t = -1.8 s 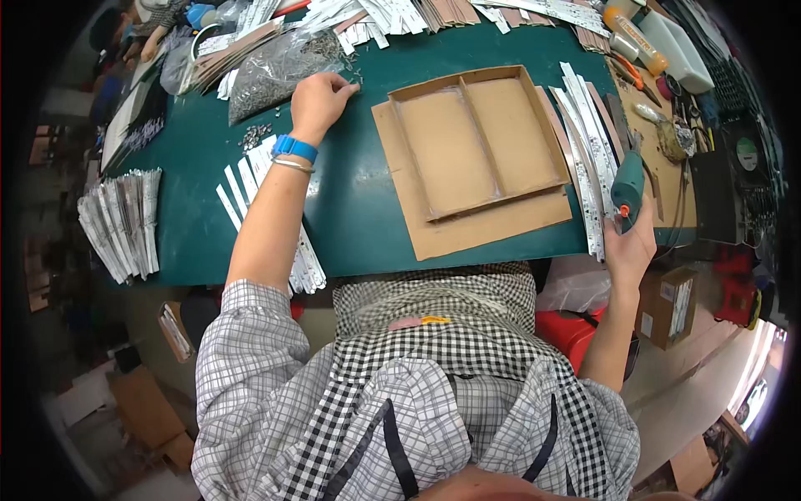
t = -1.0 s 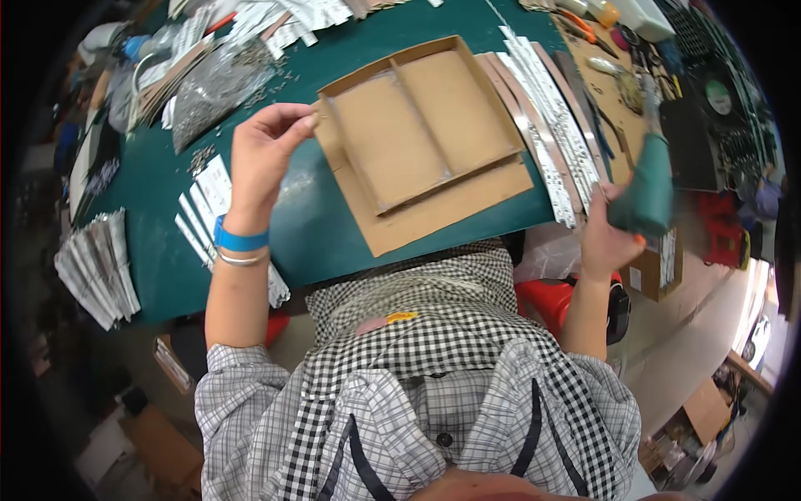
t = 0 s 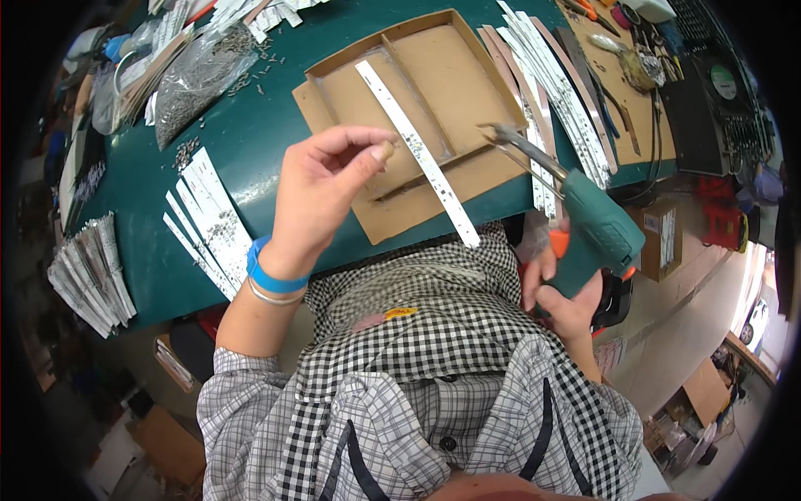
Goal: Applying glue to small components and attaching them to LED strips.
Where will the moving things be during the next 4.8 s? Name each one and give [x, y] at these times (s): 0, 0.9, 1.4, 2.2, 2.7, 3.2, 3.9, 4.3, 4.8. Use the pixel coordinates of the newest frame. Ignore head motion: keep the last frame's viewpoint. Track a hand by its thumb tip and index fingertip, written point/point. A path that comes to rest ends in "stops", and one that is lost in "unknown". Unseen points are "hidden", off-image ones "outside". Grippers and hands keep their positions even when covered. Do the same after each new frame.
green soldering gun: [601, 225] [514, 78] [521, 80] [501, 101] [468, 104] [469, 105] [468, 103] [470, 103] [542, 165]
small electronic component: [396, 142] [431, 161] [439, 156] [382, 130] [399, 136] [400, 141] [400, 138] [401, 137] hidden
left hand: [382, 152]/[389, 139] [420, 173]/[421, 154] [413, 157]/[418, 147] [373, 133]/[372, 126] [390, 138]/[389, 130] stops
right hand: [536, 289]/[562, 223] [438, 155]/[469, 92] [446, 145]/[479, 90] [447, 155]/[467, 128] [439, 164]/[450, 127] [443, 158]/[446, 138] [440, 164]/[450, 123] [440, 166]/[449, 135] [530, 225]/[527, 175]

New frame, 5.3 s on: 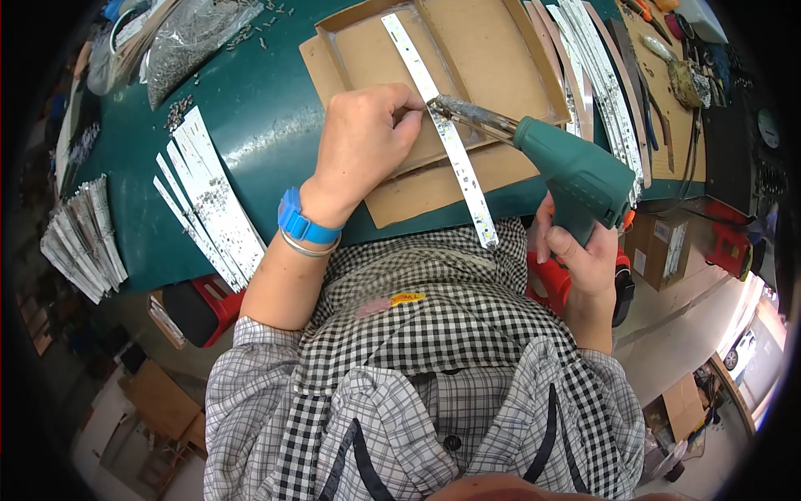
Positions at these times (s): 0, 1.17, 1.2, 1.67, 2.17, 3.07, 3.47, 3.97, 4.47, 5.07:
green soldering gun: [574, 170] [576, 166] [578, 166] [683, 238] [629, 165] [640, 149] [645, 208] [584, 179] [572, 149] [567, 167]
white LED strip: [444, 125] [444, 125] [444, 125] [444, 125] [439, 121] [232, 189] hidden hidden hidden hidden
white LED strip: hidden hidden hidden hidden hidden hidden [483, 116] [420, 127] stops
small electronic component: hidden hidden hidden hidden hidden hidden hidden [403, 195] [450, 207] [454, 184]
left hand: [416, 110]/[420, 100] [416, 109]/[420, 99] [417, 109]/[420, 99] [408, 111]/[417, 93] [463, 201]/[478, 188] [259, 246]/[263, 234] [267, 214]/[271, 176] [394, 188]/[415, 182] [440, 216]/[440, 195] [439, 198]/[444, 179]
right hand: [546, 235]/[549, 184] [538, 233]/[546, 183] [538, 235]/[546, 185] [623, 276]/[644, 207] [595, 186]/[637, 170] [614, 167]/[639, 154] [549, 217]/[595, 178] [494, 203]/[539, 158] [457, 213]/[508, 134] [460, 188]/[480, 175]

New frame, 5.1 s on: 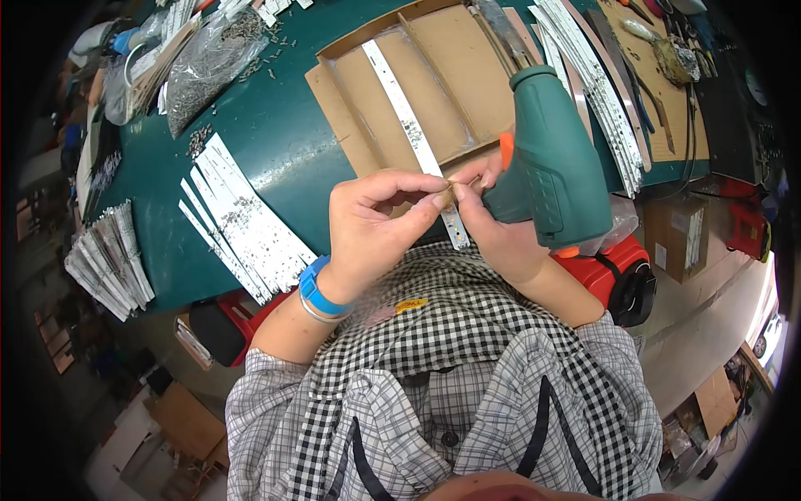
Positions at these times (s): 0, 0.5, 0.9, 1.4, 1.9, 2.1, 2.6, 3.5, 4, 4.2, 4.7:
green soldering gun: [556, 158] [507, 153] [503, 149] [502, 148] [540, 162] [546, 167] [546, 165] [561, 162] [657, 214] [674, 225] [592, 142]
white LED strip: [417, 138] [417, 138] [417, 139] [418, 138] [415, 138] [415, 138] [415, 138] [415, 138] [415, 138] [415, 138] [372, 147]
small electronic component: [451, 187] [399, 125] [402, 125] [403, 125] [402, 127] [403, 127] [402, 126] hidden hidden hidden hidden
left hand: [438, 200]/[440, 182] [390, 132]/[391, 123] [392, 132]/[394, 123] [392, 134]/[395, 124] [393, 131]/[393, 123] [391, 130]/[393, 123] [390, 131]/[395, 122] [390, 131]/[392, 122] [376, 132]/[381, 107] [402, 188]/[425, 156] [422, 253]/[427, 240]
right hand: [458, 190]/[473, 175] [457, 201]/[489, 150] [451, 202]/[476, 153] [457, 194]/[477, 150] [508, 216]/[510, 172] [520, 223]/[525, 185] [520, 222]/[523, 184] [531, 217]/[534, 175] [595, 261]/[613, 197] [599, 248]/[634, 199] [561, 169]/[604, 137]

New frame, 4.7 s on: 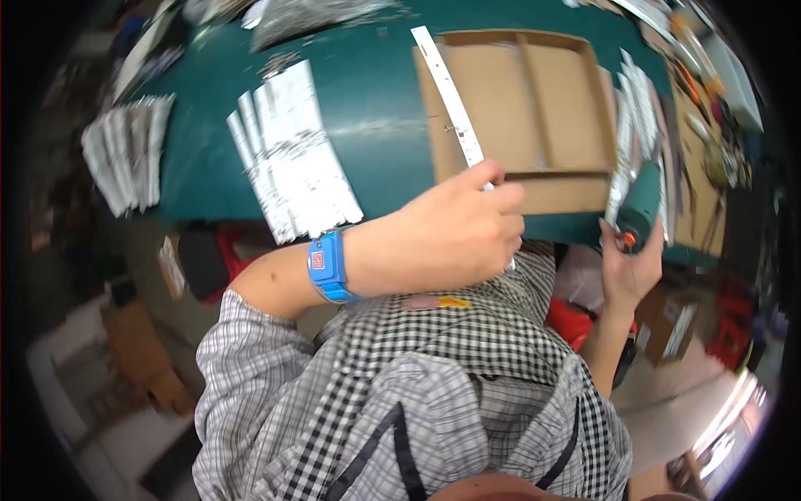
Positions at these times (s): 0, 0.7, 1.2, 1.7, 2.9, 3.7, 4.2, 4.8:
green soldering gun: [640, 207] [667, 218] [685, 265] [617, 231] [651, 168] [663, 183] [641, 194] [597, 181]
white LED strip: [467, 135] [319, 145] hidden hidden hidden hidden hidden hidden
white LED strip: hidden hidden [600, 134] [528, 143] stops
small electronic component: hidden hidden [382, 33] [396, 40] [565, 178] [572, 201] [575, 205] [545, 205]
left hand: [479, 249]/[487, 238] [336, 217]/[354, 208] [380, 38]/[364, 42] [392, 40]/[384, 42] [555, 177]/[554, 160] [559, 198]/[563, 187] [566, 198]/[566, 195] [541, 200]/[536, 170]
right hand: [607, 221]/[650, 206] [621, 225]/[657, 212] [599, 260]/[650, 232] [565, 235]/[586, 224] [560, 186]/[610, 145] [570, 207]/[621, 158] [557, 203]/[591, 184] [543, 210]/[557, 183]

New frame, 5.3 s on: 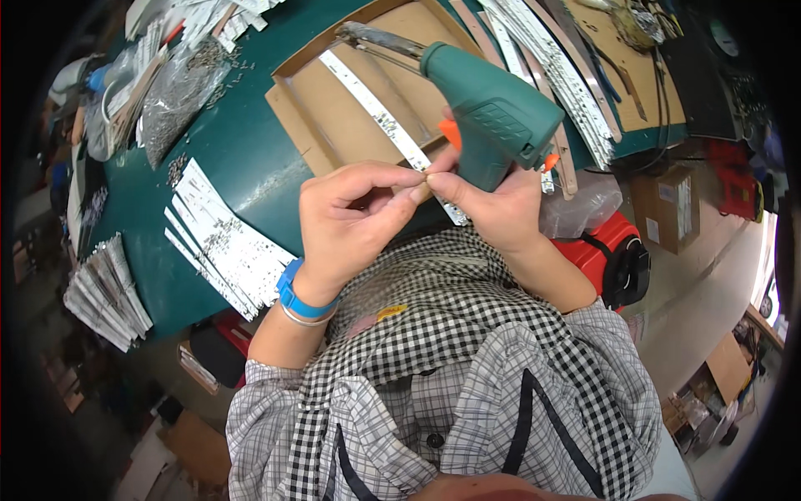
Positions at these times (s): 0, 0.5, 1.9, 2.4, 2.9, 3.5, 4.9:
green soldering gun: [493, 110] [480, 94] [475, 100] [462, 104] [459, 103] [526, 109] [547, 147]
small electronic component: [427, 182] [368, 120] [371, 121] [378, 120] [378, 117] [383, 123] [393, 125]
left hand: [411, 192]/[411, 176] [358, 127]/[358, 121] [358, 126]/[361, 118] [365, 126]/[369, 116] [369, 121]/[367, 113] [374, 125]/[373, 116] [387, 130]/[385, 120]
right hand: [430, 179]/[446, 119] [442, 149]/[444, 137] [440, 154]/[443, 127] [433, 161]/[437, 126] [435, 158]/[436, 120] [484, 167]/[488, 129] [522, 213]/[524, 167]

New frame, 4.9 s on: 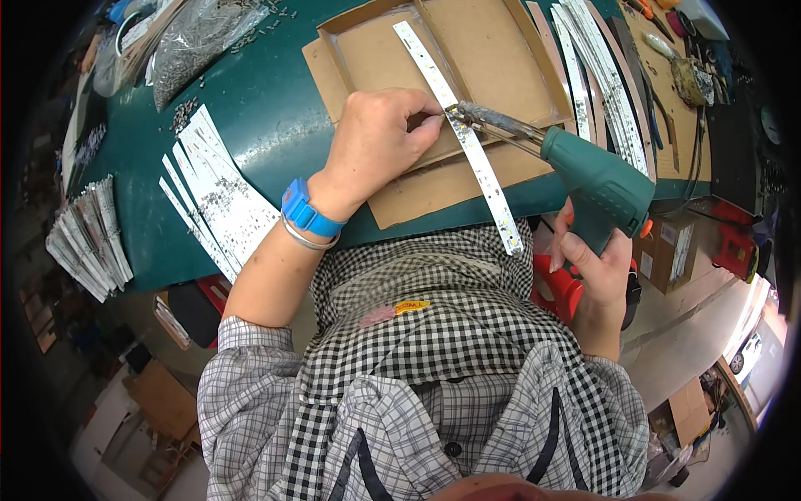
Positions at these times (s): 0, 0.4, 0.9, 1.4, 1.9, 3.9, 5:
green soldering gun: [599, 182] [598, 182] [598, 183] [657, 188] [625, 165] [562, 161] [597, 158]
white LED strip: [464, 132] [464, 132] [464, 132] [464, 132] [452, 120] hidden hidden
small electronic component: hidden hidden hidden hidden hidden [403, 177] [483, 189]
left hand: [438, 117]/[438, 107] [437, 118]/[436, 108] [437, 118]/[436, 106] [430, 119]/[432, 105] [491, 227]/[495, 215] [393, 172]/[414, 149] [469, 205]/[468, 187]
right hand: [560, 240]/[571, 194] [559, 237]/[569, 193] [561, 240]/[570, 194] [608, 241]/[617, 178] [593, 185]/[621, 165] [492, 210]/[534, 159] [490, 191]/[514, 149]

